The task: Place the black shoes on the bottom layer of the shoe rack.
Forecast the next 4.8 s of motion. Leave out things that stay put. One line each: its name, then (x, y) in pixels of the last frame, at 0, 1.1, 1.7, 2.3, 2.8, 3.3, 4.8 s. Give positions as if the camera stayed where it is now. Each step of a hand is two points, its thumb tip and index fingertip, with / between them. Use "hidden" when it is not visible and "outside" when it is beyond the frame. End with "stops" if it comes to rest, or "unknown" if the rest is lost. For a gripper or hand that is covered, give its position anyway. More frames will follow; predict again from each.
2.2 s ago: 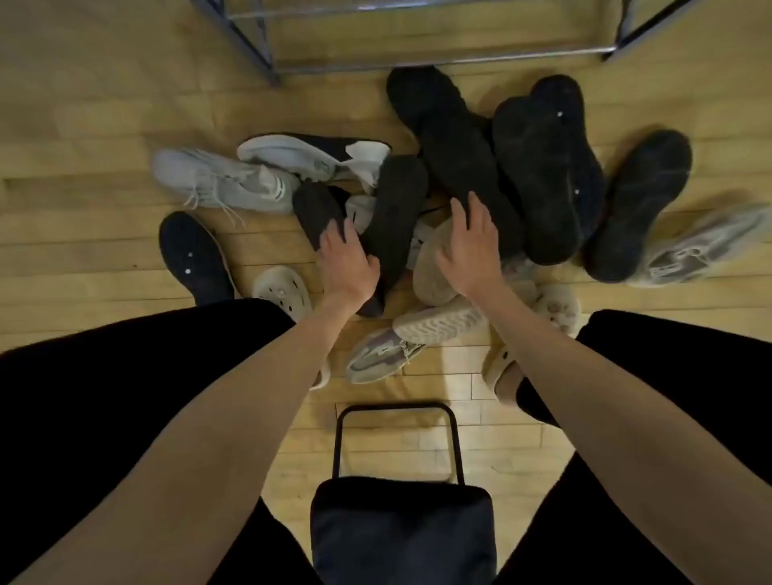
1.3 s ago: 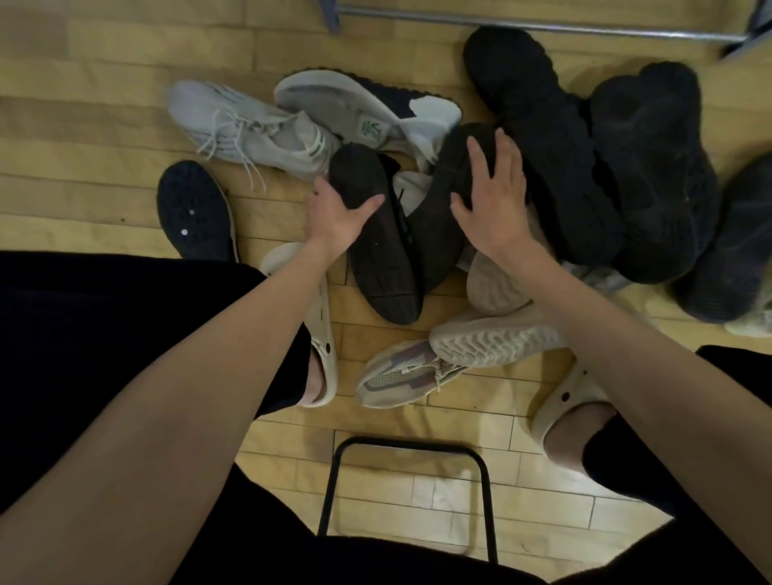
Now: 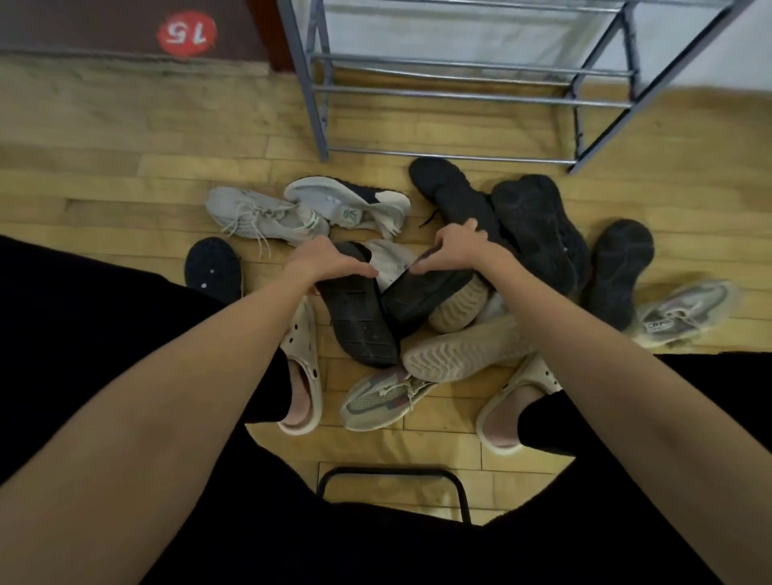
black shoe with orange mark: (359, 311) (460, 173) (485, 124) (493, 106) (485, 119) stops
black shoe with orange mark: (422, 289) (554, 165) (560, 121) (550, 108) (552, 123) stops
black sneaker with white stripes: (473, 211) (473, 211) (473, 211) (473, 211) (473, 211) (482, 231) (442, 224)
black sneaker with red heel tab: (531, 235) (531, 235) (531, 235) (531, 235) (531, 235) (528, 228) (554, 232)
left hand: (380, 272)/(329, 256) (459, 204)/(417, 196) (489, 160)/(454, 131) (492, 146)/(470, 119) (463, 194)/(453, 171) (501, 251)/(460, 243) (439, 247)/(426, 234)
right hand: (406, 270)/(442, 249) (557, 212)/(618, 178) (553, 154)/(595, 149) (547, 153)/(564, 138) (535, 206)/(548, 191) (529, 272)/(561, 244) (522, 275)/(548, 246)

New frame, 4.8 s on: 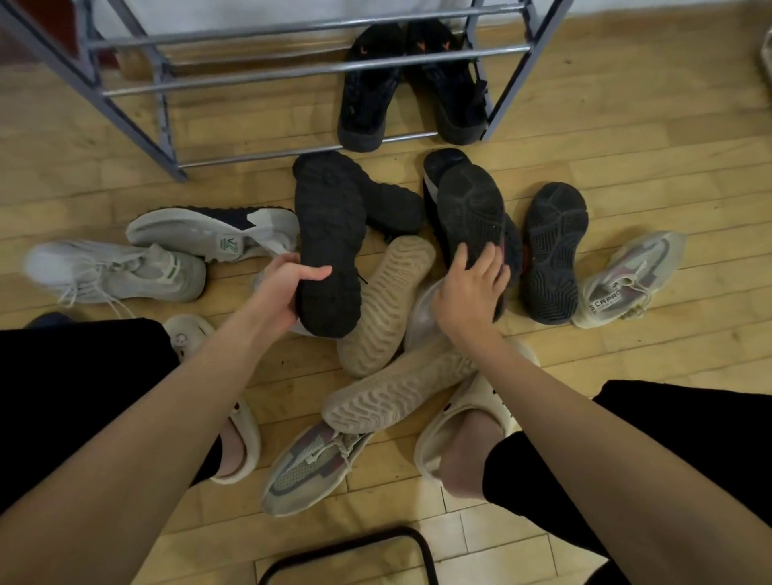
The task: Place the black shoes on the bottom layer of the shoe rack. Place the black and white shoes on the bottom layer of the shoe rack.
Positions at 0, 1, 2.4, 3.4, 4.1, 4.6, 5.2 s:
black sneaker with white stripes: (329, 244) (257, 232) (225, 157) (216, 127) stops
black sneaker with white stripes: (388, 207) (341, 203) (308, 139) (291, 112) stops
white sneaker with green logo and black sole: (214, 234) (214, 234) (214, 234) (214, 234) (206, 233) (216, 224) (276, 214)
left hand: (332, 274)/(318, 257) (258, 263)/(248, 247) (227, 158)/(201, 145) (207, 186)/(201, 165) (145, 279)/(133, 274) (183, 270)/(167, 257) (276, 228)/(292, 244)
right hand: (445, 282)/(468, 241) (377, 253)/(391, 200) (303, 165)/(317, 159) (294, 175)/(306, 150) (268, 247)/(264, 201) (279, 214)/(278, 195) (329, 232)/(333, 239)

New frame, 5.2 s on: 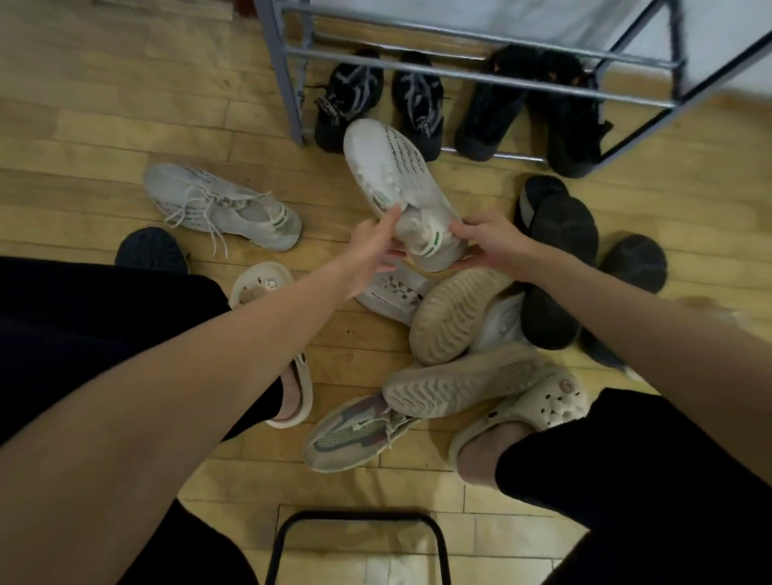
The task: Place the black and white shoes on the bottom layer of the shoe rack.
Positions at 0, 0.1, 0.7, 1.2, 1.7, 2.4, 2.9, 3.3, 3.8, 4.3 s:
white sneaker with green logo and black sole: (402, 195) (424, 213) (523, 275) (534, 303) (566, 341) (470, 327) (346, 306) (344, 294) (437, 308) (464, 281)
tan sneaker with ribbed sole: (456, 315) (456, 315) (456, 315) (456, 315) (456, 315) (462, 301) (459, 281) (417, 218) (456, 204) (456, 204)
white sneaker with white ribbed sole: (502, 322) (502, 322) (502, 322) (502, 322) (502, 322) (502, 322) (502, 322) (502, 322) (503, 338) (496, 193)
left hand: (404, 209)/(404, 227) (422, 239)/(415, 239) (419, 301)/(414, 280) (406, 305)/(417, 289) (419, 296)/(428, 297) (398, 307)/(390, 307) (340, 313)/(332, 299) (349, 314)/(328, 282) (379, 310)/(373, 282) (376, 274)/(371, 266)
right hand: (447, 225)/(442, 232) (455, 238)/(446, 245) (472, 318)/(472, 317) (491, 370)/(503, 372) (464, 342)/(444, 334) (441, 347)/(485, 308) (445, 277)/(472, 278) (434, 249)/(424, 248) (510, 320)/(499, 311) (520, 199)/(538, 188)

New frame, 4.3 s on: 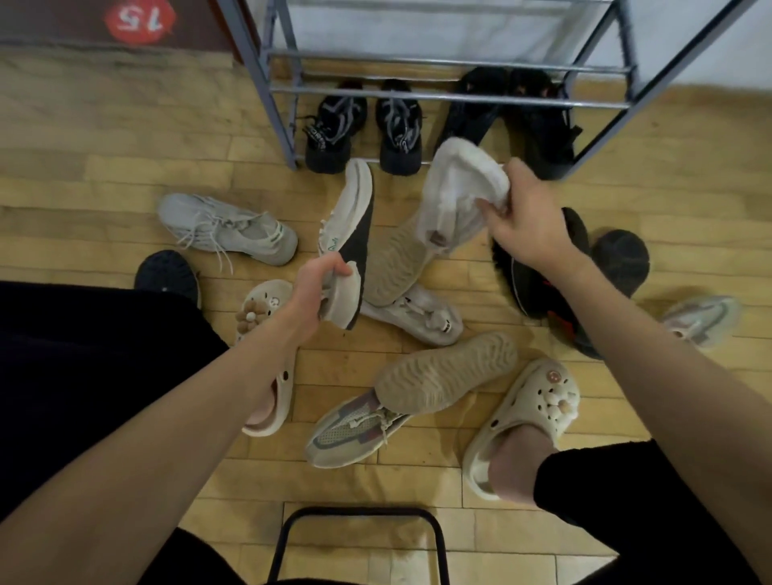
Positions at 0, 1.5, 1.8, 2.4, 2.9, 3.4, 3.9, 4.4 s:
white sneaker with green logo and black sole: (347, 241) (309, 261) (311, 255) (298, 237) (307, 238) (374, 219) (452, 120) (403, 55)
white sneaker with white ribbed sole: (458, 195) (433, 268) stops
black sneaker with neon green stripes: (166, 277) (166, 277) (166, 277) (166, 301) (161, 275) (272, 219) (313, 119) (328, 41)
left hand: (351, 273)/(352, 269) (312, 286)/(320, 283) (328, 283)/(331, 281) (177, 312)/(131, 307) (187, 264)/(145, 274) (266, 213)/(294, 210) (298, 101)/(313, 109) (307, 45)/(319, 42)
right hand: (477, 198)/(494, 188) (434, 304)/(464, 282) (331, 237)/(338, 256) (301, 251)/(307, 240) (304, 246)/(320, 238) (386, 237)/(401, 226) (475, 128)/(470, 134) (427, 58)/(419, 73)

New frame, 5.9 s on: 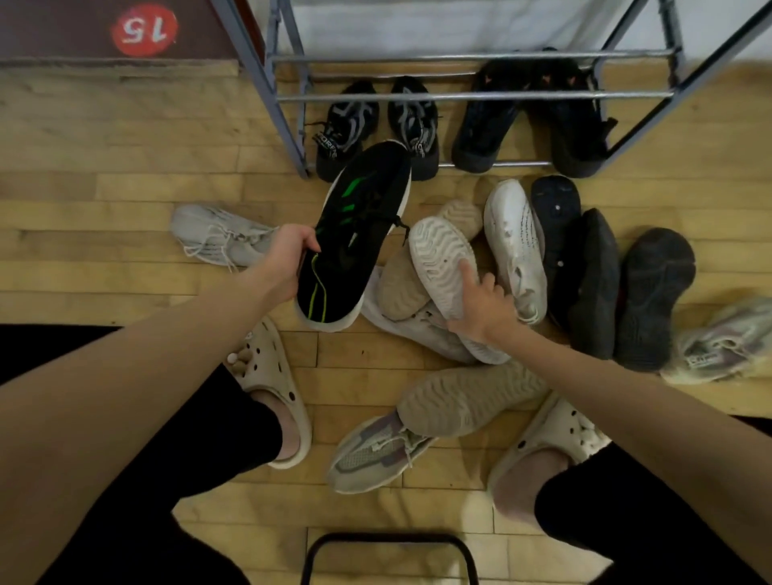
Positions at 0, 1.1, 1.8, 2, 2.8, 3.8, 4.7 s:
white sneaker with white ribbed sole: (452, 280) (470, 266) (477, 278) stops
black sneaker with neon green stripes: (352, 235) (348, 260) (370, 275) (406, 267) (428, 254) (344, 289) (334, 17)
black sneaker with neon green stripes: (556, 235) (556, 235) (556, 235) (556, 235) (569, 234) (458, 286) (422, 0)
black sneaker with red heel tab: (594, 283) (594, 283) (594, 283) (603, 284) (610, 295) stops
left hand: (322, 254)/(325, 249) (316, 277)/(310, 263) (338, 290)/(326, 278) (372, 285)/(362, 272) (388, 275)/(400, 265) (327, 303)/(326, 298) (291, 23)/(300, 28)
right hand: (438, 323)/(463, 259) (472, 281)/(480, 267) (522, 291)/(527, 269) (561, 267)/(579, 236) (527, 225)/(586, 147) (444, 327)/(490, 309) (395, 45)/(462, 48)

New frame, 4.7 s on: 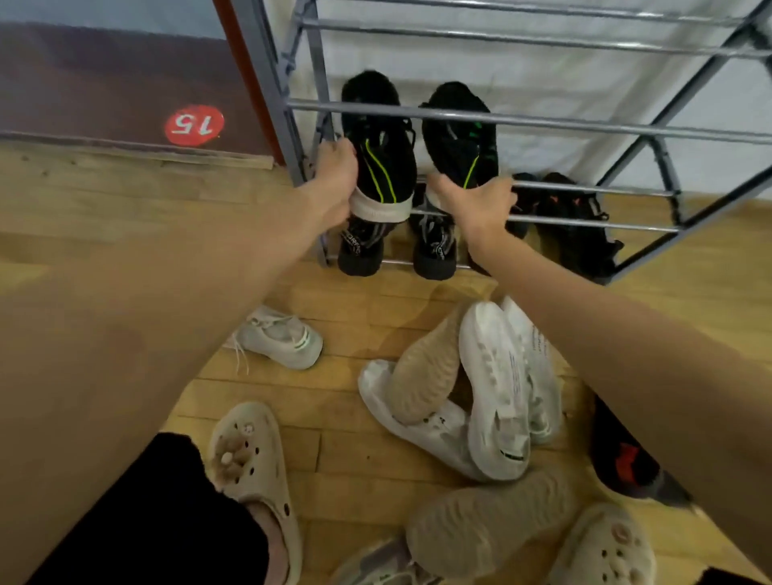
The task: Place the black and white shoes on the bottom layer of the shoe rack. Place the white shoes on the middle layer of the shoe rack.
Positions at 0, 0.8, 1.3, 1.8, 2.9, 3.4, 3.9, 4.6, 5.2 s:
white sneaker with loose laces: (275, 337) (275, 337) (248, 329) (248, 334) (529, 391) (582, 208) (569, 174) (561, 179) (561, 177)
white sneaker with white ribbed sole: (495, 390) (495, 390) (495, 390) (495, 358) (652, 318) (673, 196) (634, 181) (640, 195) (632, 192)
black sneaker with neon green stripes: (378, 147) (381, 178) stops
black sneaker with neon green stripes: (460, 145) (451, 180) stops
left hand: (339, 148)/(345, 150) (316, 322)/(322, 324) (322, 324)/(286, 345) (294, 336)/(298, 347) (521, 416)/(482, 383) (595, 227)/(538, 225) (581, 194)/(552, 202) (448, 331)/(456, 338) (591, 195)/(545, 207)
right hand: (433, 176)/(490, 180) (421, 364)/(426, 338) (406, 418)/(408, 394) (466, 423)/(498, 373) (694, 364)/(709, 352) (678, 215)/(695, 222) (615, 204)/(674, 200) (542, 378)/(567, 354) (658, 213)/(646, 232)

